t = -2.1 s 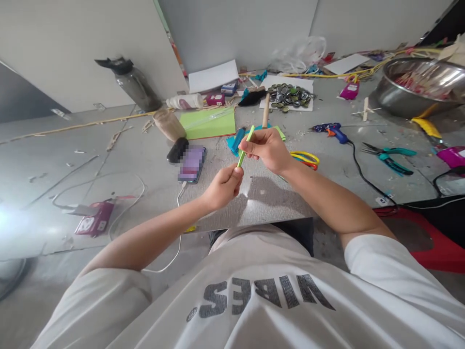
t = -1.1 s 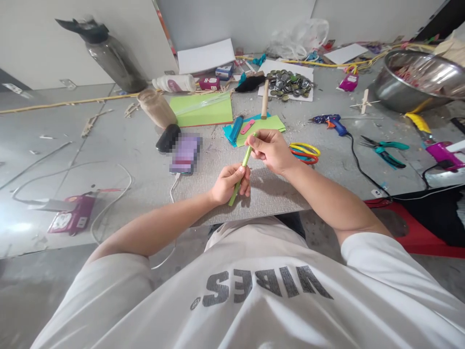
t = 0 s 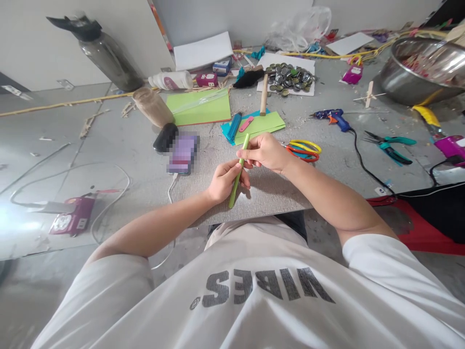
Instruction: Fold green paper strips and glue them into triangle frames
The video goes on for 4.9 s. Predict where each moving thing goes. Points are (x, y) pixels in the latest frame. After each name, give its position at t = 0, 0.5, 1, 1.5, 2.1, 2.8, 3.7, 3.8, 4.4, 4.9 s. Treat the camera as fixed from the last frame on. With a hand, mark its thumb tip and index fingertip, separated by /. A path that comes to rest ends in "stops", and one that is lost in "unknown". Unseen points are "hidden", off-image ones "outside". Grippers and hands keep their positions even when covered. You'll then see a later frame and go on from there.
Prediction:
folded green paper strip: (239, 172) (245, 177) (245, 179) (254, 158) (257, 135) (255, 133) (253, 126) (248, 125) (247, 126) (252, 122)
left hand: (250, 160)/(248, 171) (257, 167)/(250, 181) (260, 166)/(250, 184) (264, 173)/(254, 188) (251, 159)/(241, 178) (242, 167)/(237, 176) (254, 166)/(249, 175) (255, 166)/(249, 175) (252, 167)/(247, 173) (249, 166)/(246, 170)
right hand: (224, 158)/(244, 161) (225, 146)/(248, 155) (231, 135)/(253, 150) (248, 106)/(266, 134) (235, 131)/(250, 135) (236, 134)/(251, 138) (228, 152)/(249, 147) (228, 161)/(248, 154) (227, 160)/(246, 158) (230, 160)/(247, 161)

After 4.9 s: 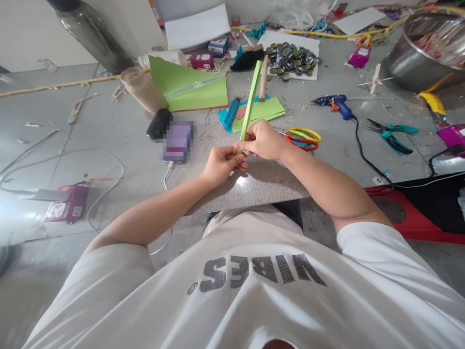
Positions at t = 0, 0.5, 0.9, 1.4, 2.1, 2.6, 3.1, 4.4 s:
folded green paper strip: (249, 107) (254, 113) (244, 134) (247, 143) (240, 146) (242, 132) (231, 126) (239, 150)
left hand: (246, 155)/(243, 158) (248, 153)/(245, 160) (248, 146)/(247, 156) (252, 155)/(250, 163) (248, 145)/(244, 162) (222, 133)/(230, 133) (204, 109)/(217, 128) (237, 152)/(235, 156)
right hand: (226, 148)/(243, 149) (232, 115)/(252, 127) (225, 121)/(241, 136) (241, 101)/(252, 117) (226, 117)/(244, 130) (242, 104)/(251, 118) (241, 118)/(248, 122) (241, 144)/(245, 147)

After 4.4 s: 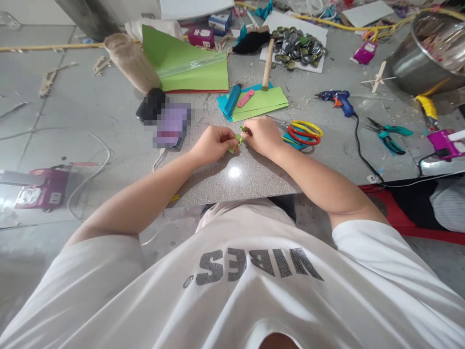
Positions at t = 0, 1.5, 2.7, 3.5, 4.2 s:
folded green paper strip: (238, 142) (233, 143) (230, 147) (234, 145) (243, 147)
left hand: (236, 143)/(234, 147) (232, 136)/(230, 135) (238, 139)/(227, 137) (229, 124)/(218, 124) (242, 160)/(242, 148)
right hand: (241, 135)/(245, 139) (236, 137)/(236, 139) (237, 138)/(235, 141) (239, 126)/(240, 128) (244, 130)/(242, 129)

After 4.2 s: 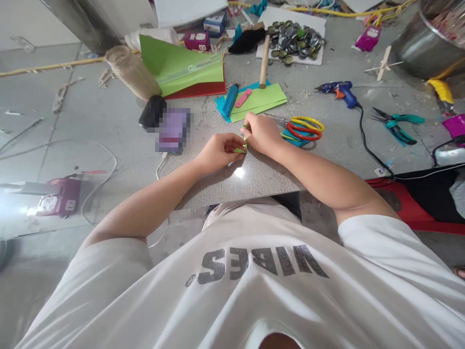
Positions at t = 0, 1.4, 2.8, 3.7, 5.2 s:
folded green paper strip: (243, 146) (243, 146) (234, 138) (234, 134) (240, 151)
left hand: (242, 159)/(242, 148) (239, 148)/(238, 148) (233, 124)/(225, 126) (231, 123)/(222, 126) (228, 161)/(230, 160)
right hand: (243, 130)/(242, 129) (249, 139)/(246, 139) (215, 135)/(238, 139) (226, 142)/(235, 140) (247, 157)/(246, 151)

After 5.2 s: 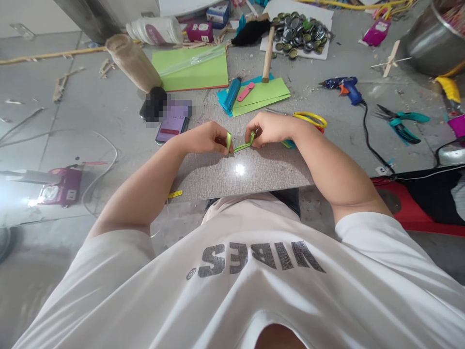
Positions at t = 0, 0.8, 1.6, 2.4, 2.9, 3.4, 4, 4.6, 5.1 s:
right hand: (248, 153)/(247, 147) (240, 156)/(245, 149) (243, 160)/(248, 152) (241, 160)/(244, 152) (245, 156)/(247, 152) (245, 155)/(248, 152) (244, 158)/(248, 153) (244, 161)/(248, 153) (245, 165)/(248, 157)

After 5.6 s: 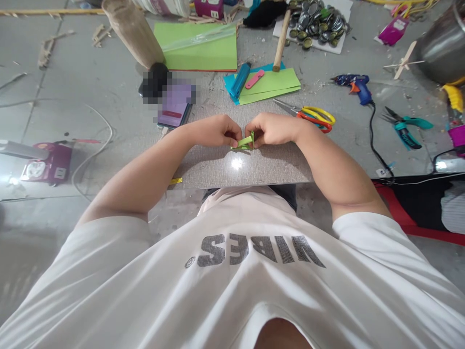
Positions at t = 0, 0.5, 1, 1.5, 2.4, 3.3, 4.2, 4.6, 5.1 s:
folded green paper strip: (244, 143) (244, 144) (245, 143) (245, 146) (248, 137) (246, 110) (244, 103) (245, 107) (254, 113)
left hand: (233, 146)/(236, 148) (234, 145)/(235, 148) (238, 144)/(242, 145) (246, 145)/(241, 151) (251, 122)/(244, 122) (232, 93)/(228, 105) (229, 91)/(225, 101) (232, 98)/(228, 102) (238, 137)/(229, 128)
right hand: (248, 154)/(249, 147) (247, 150)/(250, 151) (249, 149)/(252, 148) (249, 151)/(255, 148) (250, 135)/(247, 128) (246, 90)/(254, 106) (242, 84)/(243, 101) (242, 101)/(246, 88) (246, 107)/(257, 106)

